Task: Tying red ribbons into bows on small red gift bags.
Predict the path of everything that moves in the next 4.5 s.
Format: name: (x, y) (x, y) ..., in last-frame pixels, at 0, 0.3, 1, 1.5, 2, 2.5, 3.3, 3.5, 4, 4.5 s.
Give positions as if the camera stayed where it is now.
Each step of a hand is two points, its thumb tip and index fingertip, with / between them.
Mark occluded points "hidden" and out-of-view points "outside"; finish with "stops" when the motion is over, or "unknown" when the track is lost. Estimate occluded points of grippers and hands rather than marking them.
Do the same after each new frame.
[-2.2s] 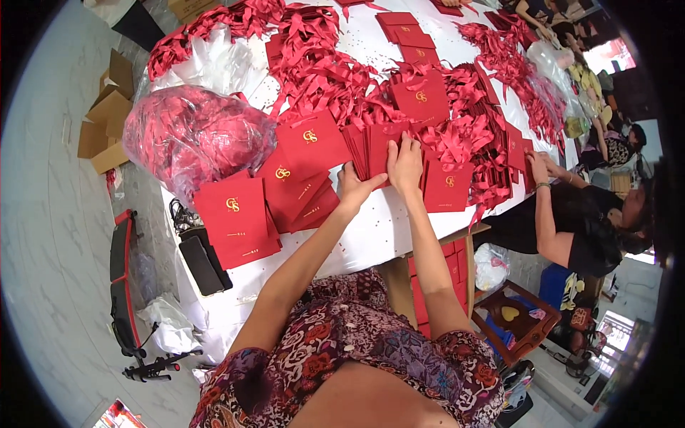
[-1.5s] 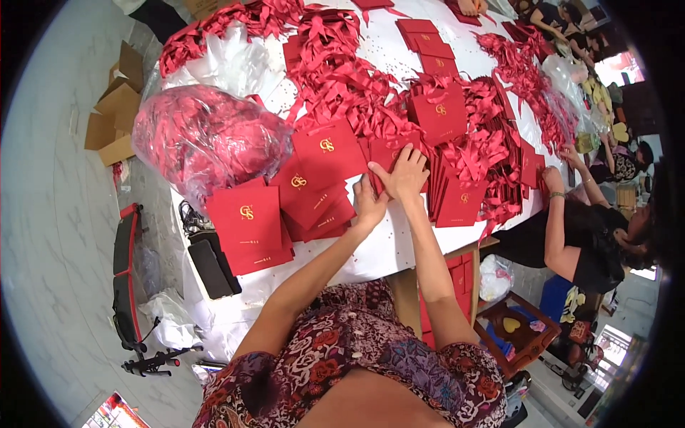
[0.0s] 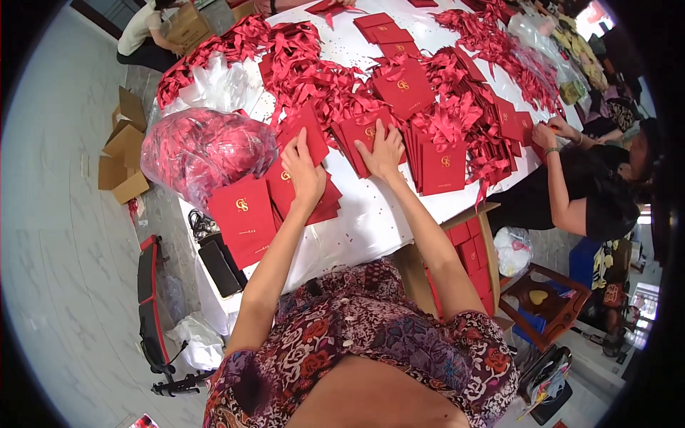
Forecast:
red gift bag with gold logo: (303, 134) (315, 140) (395, 208) (391, 200) (385, 200) stops
red gift bag with gold logo: (287, 185) (287, 185) (287, 185) (287, 185) (291, 178) (320, 226) (333, 245) (335, 246) (332, 260) (335, 257)
red satin ribbon: hidden hidden hidden hidden hidden (315, 145) (316, 149) (334, 162) (349, 216) (355, 215)
left hand: (314, 163)/(305, 129) (323, 157)/(312, 141) (376, 216)/(373, 207) (369, 220)/(364, 207) (326, 202)/(304, 177) (348, 254)/(340, 217) (355, 250)/(346, 217) (354, 250)/(345, 223) (347, 252)/(336, 230) (344, 248)/(334, 227)
right hand: (354, 143)/(381, 120) (360, 144)/(384, 123) (413, 197)/(418, 181) (386, 204)/(390, 186) (325, 180)/(328, 166) (325, 159)/(318, 154) (333, 152)/(333, 146) (342, 164)/(345, 160) (370, 201)/(373, 199) (345, 201)/(355, 195)

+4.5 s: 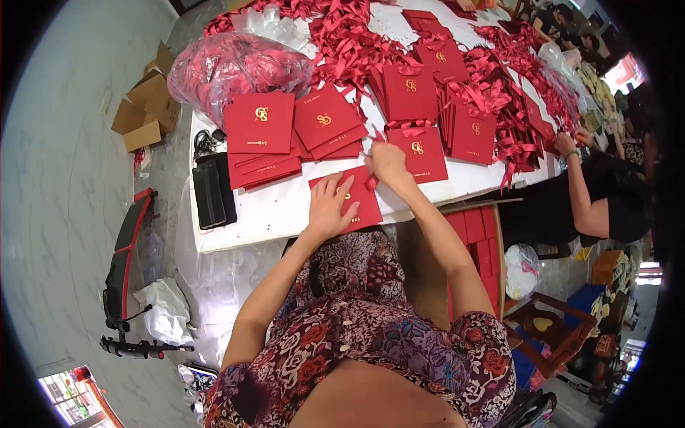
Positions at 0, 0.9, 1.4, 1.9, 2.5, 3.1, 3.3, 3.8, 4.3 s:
red gift bag with gold logo: (347, 200) (342, 196) (339, 197) (339, 201) (345, 202) (337, 207) (334, 207) (329, 196) (329, 199)
red satin ribbon: (372, 179) (379, 197) (383, 209) (369, 197) (362, 184) (352, 185) (362, 200) (358, 198) (355, 195)
left hand: (356, 205)/(350, 177) (351, 199)/(345, 172) (348, 205)/(338, 175) (344, 198)/(333, 170) (343, 184)/(343, 176) (342, 189)/(343, 179) (340, 191)/(342, 181) (347, 185)/(346, 178) (342, 178)/(334, 175)
right hand: (364, 160)/(376, 157) (490, 123)/(485, 113) (358, 178)/(359, 176) (358, 190)/(360, 183) (352, 180)/(358, 176) (347, 186)/(357, 178) (350, 185)/(357, 183) (346, 175)/(347, 181) (361, 187)/(371, 187)

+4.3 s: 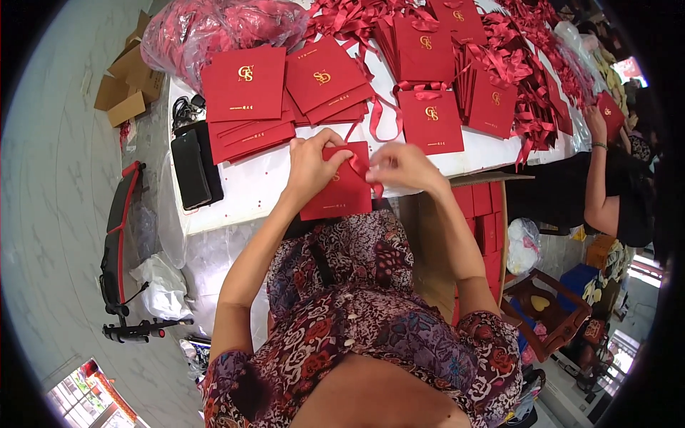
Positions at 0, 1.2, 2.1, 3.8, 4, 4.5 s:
red gift bag with gold logo: (335, 181) (337, 174) (354, 180) (347, 186) (347, 195) (349, 195)
red satin ribbon: (364, 173) (339, 162) (373, 146) (350, 172) (357, 165) (359, 167)
left hand: (349, 153)/(340, 149) (334, 168)/(327, 164) (336, 170)/(326, 151) (335, 160)/(327, 158) (335, 156)/(323, 155) (340, 141)/(332, 136)
right hand: (373, 165)/(383, 164) (333, 181)/(333, 167) (342, 161)/(350, 157) (338, 118)/(343, 122) (370, 119)/(384, 125) (355, 135)/(362, 132)

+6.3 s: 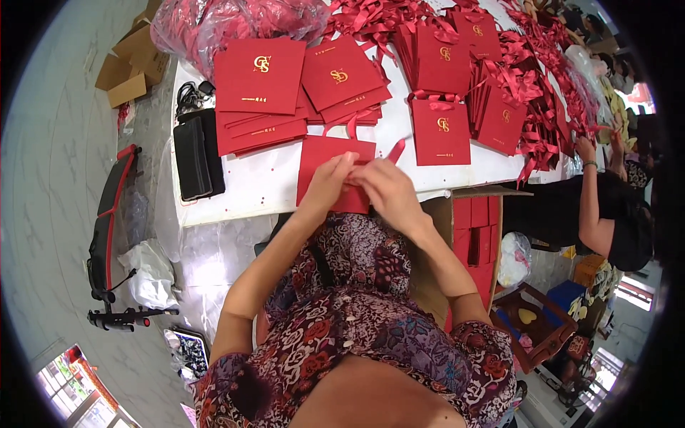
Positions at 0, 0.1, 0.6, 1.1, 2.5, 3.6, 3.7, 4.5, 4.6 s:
red satin ribbon: (387, 160) (373, 170) (361, 190) (370, 191) (378, 189) (330, 149) (316, 148) (319, 153) (319, 153)
left hand: (355, 168)/(356, 156) (345, 154)/(354, 152) (360, 173)/(360, 166) (351, 161)/(350, 139) (357, 170)/(358, 162) (353, 157)/(358, 148) (333, 148)/(343, 146) (339, 156)/(346, 152) (341, 160)/(349, 155)
right hand: (366, 176)/(363, 169) (355, 198)/(350, 191) (368, 159)/(361, 160) (368, 159)/(372, 157) (355, 145)/(363, 154) (350, 151)/(354, 147) (368, 151)/(367, 149) (358, 160)/(350, 153) (361, 167)/(354, 157)

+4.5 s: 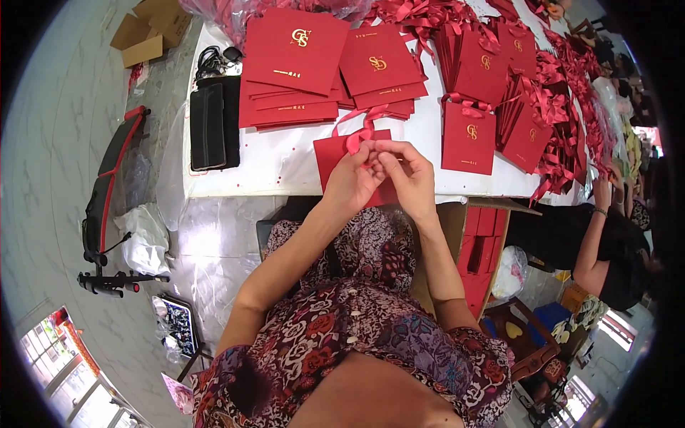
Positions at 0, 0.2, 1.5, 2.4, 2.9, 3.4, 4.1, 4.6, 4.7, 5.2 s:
red gift bag with gold logo: (355, 169) (355, 169) (373, 176) (374, 180) (372, 181) (369, 193) (373, 190) (394, 171) (394, 177) (436, 132)
red satin ribbon: (361, 114) (361, 114) (361, 114) (361, 114) (369, 131) (371, 129) (392, 126) (426, 122) (431, 121) (480, 86)
red satin ribbon: (359, 142) (359, 143) (354, 161) (366, 178) (383, 172) (376, 166) (382, 165) (406, 149) (424, 132) (454, 97)
left hand: (363, 145)/(371, 142) (365, 149)/(374, 145) (341, 157)/(342, 151) (360, 162)/(353, 155) (359, 160)/(357, 157) (367, 144)/(356, 134) (375, 139)/(374, 135) (383, 160)/(380, 142) (385, 165)/(383, 149) (419, 116)/(415, 97)
right hand: (384, 152)/(377, 144) (386, 160)/(381, 148) (353, 161)/(357, 158) (377, 149)/(375, 144) (369, 126)/(370, 131) (377, 129)/(386, 128) (381, 136)/(383, 132) (431, 98)/(427, 99) (435, 92)/(432, 93) (456, 148)/(459, 135)

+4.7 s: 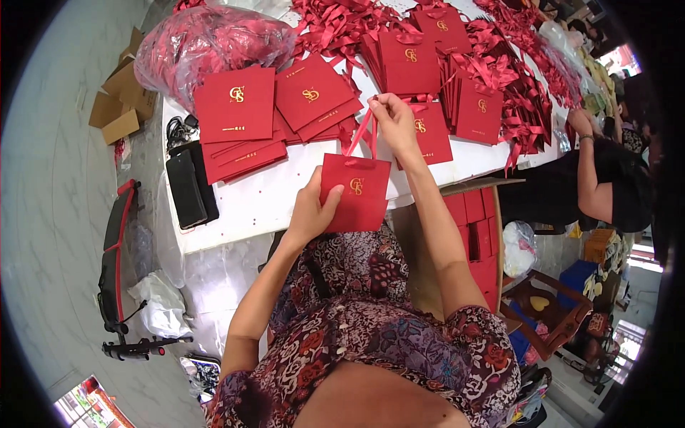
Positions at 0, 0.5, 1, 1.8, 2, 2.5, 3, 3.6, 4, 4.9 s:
red gift bag with gold logo: (354, 193) (379, 139) (417, 129) stops
red gift bag with gold logo: (309, 91) (309, 91) (307, 92) (333, 180) (329, 180) (328, 177) (335, 184) (340, 183) (341, 187) (336, 200)
red satin ribbon: (364, 131) (379, 83) (397, 93) stops
red satin ribbon: (367, 142) (376, 101) (414, 100) stops
red satin ribbon: hidden hidden hidden (360, 75) (362, 107) (366, 152) (369, 135) (383, 143) (384, 142) (378, 140)
left hand: (340, 184)/(335, 170) (355, 130)/(349, 113) (334, 135)/(330, 102) (348, 217)/(353, 197) (351, 195)/(351, 180) (348, 180)/(355, 184) (337, 170)/(326, 144) (317, 181)/(313, 172) (339, 240)/(343, 239) (339, 182)/(337, 165)
right hand: (371, 101)/(369, 104) (401, 147)/(404, 133) (400, 157)/(413, 130) (364, 80)/(363, 71) (369, 110)/(366, 99) (360, 178)/(359, 166) (358, 160)/(355, 153) (398, 157)/(397, 150) (362, 175)/(363, 168) (349, 172)/(357, 169)

